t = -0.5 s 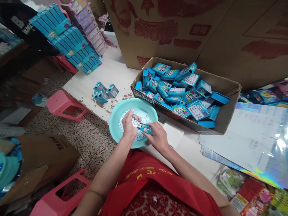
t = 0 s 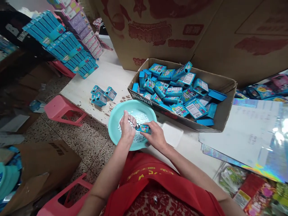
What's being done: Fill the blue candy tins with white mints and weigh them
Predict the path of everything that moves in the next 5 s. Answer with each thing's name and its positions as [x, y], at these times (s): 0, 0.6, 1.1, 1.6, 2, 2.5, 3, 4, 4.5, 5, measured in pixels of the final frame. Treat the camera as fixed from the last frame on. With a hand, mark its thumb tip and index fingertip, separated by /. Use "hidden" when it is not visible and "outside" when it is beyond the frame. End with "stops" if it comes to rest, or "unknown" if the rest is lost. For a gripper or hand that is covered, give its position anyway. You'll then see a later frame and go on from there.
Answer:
blue candy tin: [143, 128] [160, 129] [174, 131] stops
blue candy tin: hidden hidden hidden hidden hidden [192, 105] [199, 99] [137, 128] stops
left hand: [126, 109]/[129, 119] [124, 112]/[125, 118] [148, 122]/[149, 121] [140, 135]/[137, 135] [142, 132]/[140, 132] [133, 122]/[134, 124] [133, 120]/[133, 121] [123, 113]/[124, 117] [120, 112]/[124, 117] [124, 112]/[129, 114]
right hand: [140, 132]/[143, 126] [159, 132]/[162, 125] [160, 140]/[162, 135] [136, 145]/[136, 138] [146, 130]/[146, 124] [188, 112]/[194, 99] [192, 105]/[204, 90] [135, 130]/[135, 124] stops

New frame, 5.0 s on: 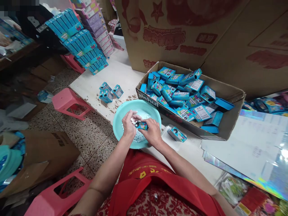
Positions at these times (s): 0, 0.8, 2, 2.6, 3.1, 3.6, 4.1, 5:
blue candy tin: [142, 125] [151, 122] [140, 128] [140, 126] [143, 126] [141, 127] [153, 131] [203, 156]
left hand: [132, 110]/[136, 112] [149, 137]/[150, 137] [129, 113]/[130, 117] [129, 110]/[130, 115] [131, 109]/[133, 114] [133, 112]/[135, 117] [130, 118]/[130, 120] [139, 126]/[138, 128]
right hand: [140, 128]/[141, 122] [148, 123]/[153, 119] [138, 130]/[139, 125] [137, 129]/[139, 124] [139, 129]/[141, 124] [138, 128]/[141, 124] [150, 134]/[154, 128] [200, 156]/[210, 158]

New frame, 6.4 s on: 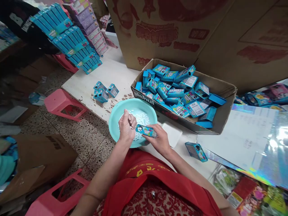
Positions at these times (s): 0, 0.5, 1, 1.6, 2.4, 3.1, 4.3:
blue candy tin: [146, 131] [175, 132] [174, 131] [174, 131] [174, 131] [175, 133] [145, 130]
left hand: [126, 109]/[129, 120] [134, 133]/[134, 131] [135, 133]/[135, 132] [135, 147]/[137, 142] [135, 137]/[135, 133] [134, 136]/[134, 133] [136, 128]/[141, 125]
right hand: [143, 134]/[146, 128] [173, 133]/[178, 130] [181, 145]/[190, 140] [178, 148]/[184, 144] [177, 143]/[183, 139] [175, 140]/[182, 135] [144, 133]/[145, 127]

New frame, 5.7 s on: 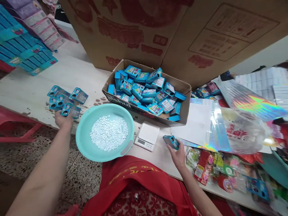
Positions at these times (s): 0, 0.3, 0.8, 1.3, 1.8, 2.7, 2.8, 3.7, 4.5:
blue candy tin: [171, 142] [170, 138] [143, 135] [114, 141] [115, 140] [151, 133] [151, 133] [152, 133] [146, 133]
left hand: [72, 111]/[65, 110] [96, 134]/[94, 132] [112, 144]/[112, 143] [89, 128]/[97, 140] [80, 131]/[92, 131] [110, 143]/[109, 143] [110, 143]/[109, 143] [119, 144]/[118, 139] [102, 130]/[103, 139]
right hand: [168, 144]/[175, 139] [167, 139]/[172, 135] [142, 137]/[145, 130] [113, 144]/[111, 138] [113, 144]/[113, 137] [162, 135]/[162, 131] [164, 136]/[163, 133] [162, 137]/[160, 134] [142, 137]/[146, 129]

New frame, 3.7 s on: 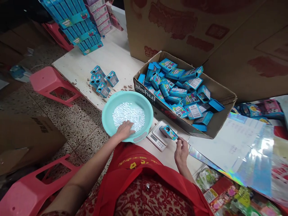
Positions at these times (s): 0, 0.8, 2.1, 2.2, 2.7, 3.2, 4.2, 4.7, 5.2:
blue candy tin: [169, 133] [166, 129] [169, 132] [169, 132] [169, 132] [169, 133] [87, 100] [93, 93] [93, 93]
turquoise plastic basin: [127, 116] [127, 116] [127, 116] [127, 116] [127, 116] [127, 116] [130, 120] [129, 119] [119, 120]
left hand: [134, 130]/[134, 126] [126, 112]/[125, 120] [129, 128]/[129, 126] [129, 128]/[129, 126] [129, 128]/[128, 126] [129, 128]/[129, 126] [87, 101]/[81, 100] [98, 112]/[99, 111] [100, 125]/[99, 125]
right hand: [179, 140]/[177, 137] [162, 131]/[167, 125] [168, 134]/[172, 130] [168, 136]/[174, 130] [180, 144]/[179, 140] [174, 141]/[177, 135] [145, 128]/[152, 123] [139, 128]/[141, 126] [138, 127]/[139, 122]

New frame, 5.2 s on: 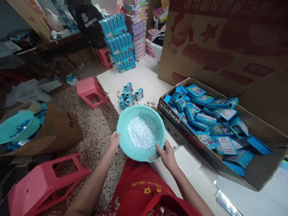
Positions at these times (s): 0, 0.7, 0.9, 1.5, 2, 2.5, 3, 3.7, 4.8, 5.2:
blue candy tin: hidden hidden hidden hidden hidden hidden hidden [221, 124] [166, 136] [157, 137]
turquoise plastic basin: [141, 133] [148, 130] [149, 131] [151, 129] [148, 127] [152, 129] stops
handful of white mints: hidden hidden hidden hidden hidden [160, 139] [151, 130] [148, 129] [148, 127] [150, 129]
left hand: [124, 134]/[122, 133] [134, 124]/[132, 118] [147, 123]/[145, 120] [159, 142]/[157, 142] [159, 138]/[156, 136] [163, 133]/[162, 134] [151, 124]/[153, 124] [149, 123]/[151, 124] [148, 118]/[149, 121] [150, 119]/[151, 121]
right hand: [162, 146]/[162, 141] [165, 144]/[165, 140] [165, 144]/[166, 140] [166, 144]/[166, 142] [163, 141]/[163, 135] [167, 142]/[168, 138] [166, 145]/[166, 140] [216, 113]/[219, 117] [163, 139]/[166, 133] [154, 139]/[156, 134]

